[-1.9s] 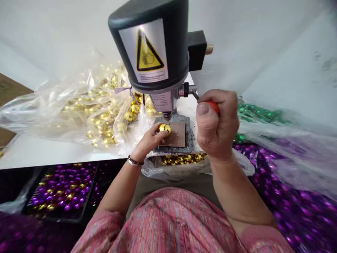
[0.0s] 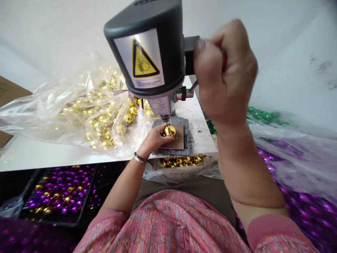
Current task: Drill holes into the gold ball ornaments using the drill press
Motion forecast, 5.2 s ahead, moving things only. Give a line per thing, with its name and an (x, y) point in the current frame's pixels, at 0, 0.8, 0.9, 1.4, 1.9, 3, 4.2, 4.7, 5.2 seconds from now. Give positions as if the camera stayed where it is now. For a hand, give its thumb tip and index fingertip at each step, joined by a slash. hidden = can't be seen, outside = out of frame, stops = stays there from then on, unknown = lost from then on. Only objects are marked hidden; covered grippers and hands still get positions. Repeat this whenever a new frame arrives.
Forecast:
drill press lever with red handle: (213, 65) (193, 117) (193, 116) (197, 97) (197, 103) (195, 109) (194, 96) (198, 86) (199, 124)
gold ball ornament: hidden hidden hidden hidden hidden (135, 109) (162, 130) (169, 132) (170, 132)
left hand: (174, 137)/(172, 125) (173, 138)/(173, 126) (174, 138)/(173, 126) (170, 140)/(167, 129) (163, 167)/(164, 162) (138, 113)/(136, 110) (165, 133)/(162, 123) (172, 138)/(170, 124) (173, 138)/(172, 126)
right hand: (206, 33)/(212, 64) (193, 129)/(186, 123) (193, 130)/(187, 125) (210, 82)/(199, 100) (209, 89)/(198, 101) (197, 110)/(194, 110) (202, 83)/(198, 100) (202, 52)/(204, 82) (192, 122)/(190, 123)

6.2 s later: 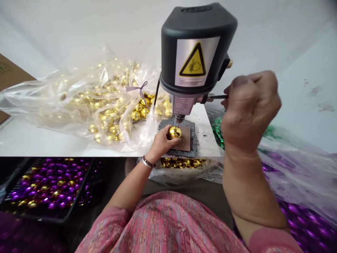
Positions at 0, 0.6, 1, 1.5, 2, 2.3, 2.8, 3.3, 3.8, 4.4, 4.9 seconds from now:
drill press lever with red handle: (225, 97) (224, 103) (223, 104) (224, 107) (224, 105) (235, 108) (235, 108) (220, 125) (214, 122) (223, 100) (222, 105)
gold ball ornament: hidden hidden (142, 111) (139, 111) (164, 133) (171, 132) (178, 132) (178, 133) (178, 134) (173, 137) hidden
left hand: (178, 140)/(175, 130) (160, 168)/(160, 159) (142, 115)/(143, 109) (140, 112)/(141, 112) (167, 136)/(164, 125) (176, 135)/(172, 127) (179, 139)/(179, 126) (179, 140)/(179, 126) (180, 140)/(180, 126) (176, 145)/(174, 133) (166, 171)/(166, 161)
right hand: (241, 83)/(232, 99) (237, 93)/(224, 99) (232, 98)/(223, 105) (226, 105)/(220, 107) (229, 105)/(221, 109) (229, 105)/(223, 110) (229, 106)/(221, 110) (212, 124)/(211, 123) (206, 131)/(208, 125) (236, 89)/(230, 101) (232, 99)/(225, 104)

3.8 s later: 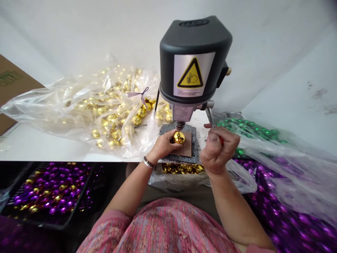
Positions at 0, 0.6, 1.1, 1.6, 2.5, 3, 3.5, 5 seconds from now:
drill press lever with red handle: (214, 129) (222, 108) (222, 113) (223, 115) (222, 118) (229, 123) (229, 125) (217, 130)
gold ball ornament: hidden hidden hidden hidden (168, 167) (170, 165) (171, 139) (179, 138)
left hand: (181, 145)/(181, 131) (177, 150)/(175, 138) (167, 176)/(167, 166) (138, 120)/(139, 117) (159, 161)/(169, 152) (161, 155)/(172, 154) (173, 142)/(169, 132) (180, 145)/(179, 131)
right hand: (207, 137)/(208, 131) (235, 98)/(230, 109) (232, 108)/(225, 112) (225, 113)/(221, 115) (223, 121)/(219, 120) (222, 122)/(219, 122) (222, 123)/(218, 123) (211, 136)/(211, 129)

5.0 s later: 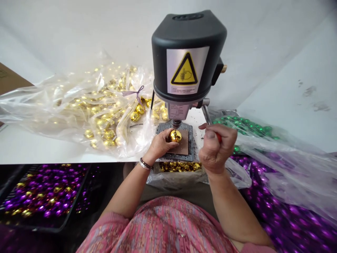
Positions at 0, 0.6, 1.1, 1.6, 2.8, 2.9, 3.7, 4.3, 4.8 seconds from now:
drill press lever with red handle: (212, 129) (217, 111) (215, 115) (217, 116) (221, 122) (221, 123) (217, 129) (210, 127) (216, 114)
gold ball ornament: hidden hidden hidden (139, 110) (168, 135) (169, 135) (175, 136) (175, 137) (172, 138)
left hand: (177, 143)/(175, 130) (175, 141)/(171, 133) (169, 172)/(169, 168) (136, 118)/(139, 112) (172, 136)/(170, 132) (173, 137)/(171, 132) (178, 142)/(176, 131) (178, 142)/(177, 133) (177, 142)/(173, 135)
right hand: (207, 134)/(207, 127) (228, 105)/(218, 113) (221, 114)/(217, 114) (218, 118)/(215, 117) (217, 123)/(212, 122) (216, 123)/(212, 121) (211, 128)/(208, 127) (207, 136)/(206, 129) (227, 110)/(216, 116)

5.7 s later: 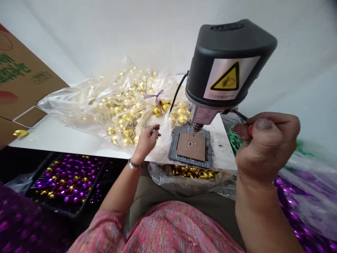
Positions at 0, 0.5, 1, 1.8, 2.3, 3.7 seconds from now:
drill press lever with red handle: (250, 125) (248, 131) (249, 129) (266, 124) (262, 105) (234, 137)
gold ball ornament: hidden hidden (163, 130) (186, 139) (187, 137) (192, 141)
left hand: (157, 131)/(161, 127) (159, 116)/(159, 111) (161, 130)/(164, 127) (191, 143)/(186, 132) (192, 141)/(187, 133) (195, 147)/(194, 135)
right hand: (258, 123)/(246, 124) (249, 131)/(241, 128) (248, 130)/(241, 127) (263, 122)/(249, 126) (284, 75)/(288, 99) (225, 143)/(228, 137)

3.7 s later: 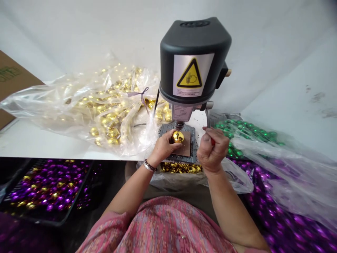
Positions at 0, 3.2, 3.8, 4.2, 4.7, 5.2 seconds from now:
drill press lever with red handle: (210, 131) (228, 128) (223, 128) (221, 129) stops
gold ball ornament: hidden hidden hidden hidden (146, 132) (165, 138)
large clear plastic bag of gold ornaments: (100, 104) (104, 102) (106, 98) stops
left hand: (181, 143)/(179, 131) (125, 131)/(127, 123) (137, 126)/(139, 118) (135, 122)/(139, 119) (147, 135)/(146, 123) (170, 140)/(165, 134)
right hand: (204, 138)/(205, 132) (215, 133)/(213, 123) (210, 128)/(210, 128) (211, 129)/(212, 128) (211, 130)/(210, 128) (212, 129)/(211, 124)

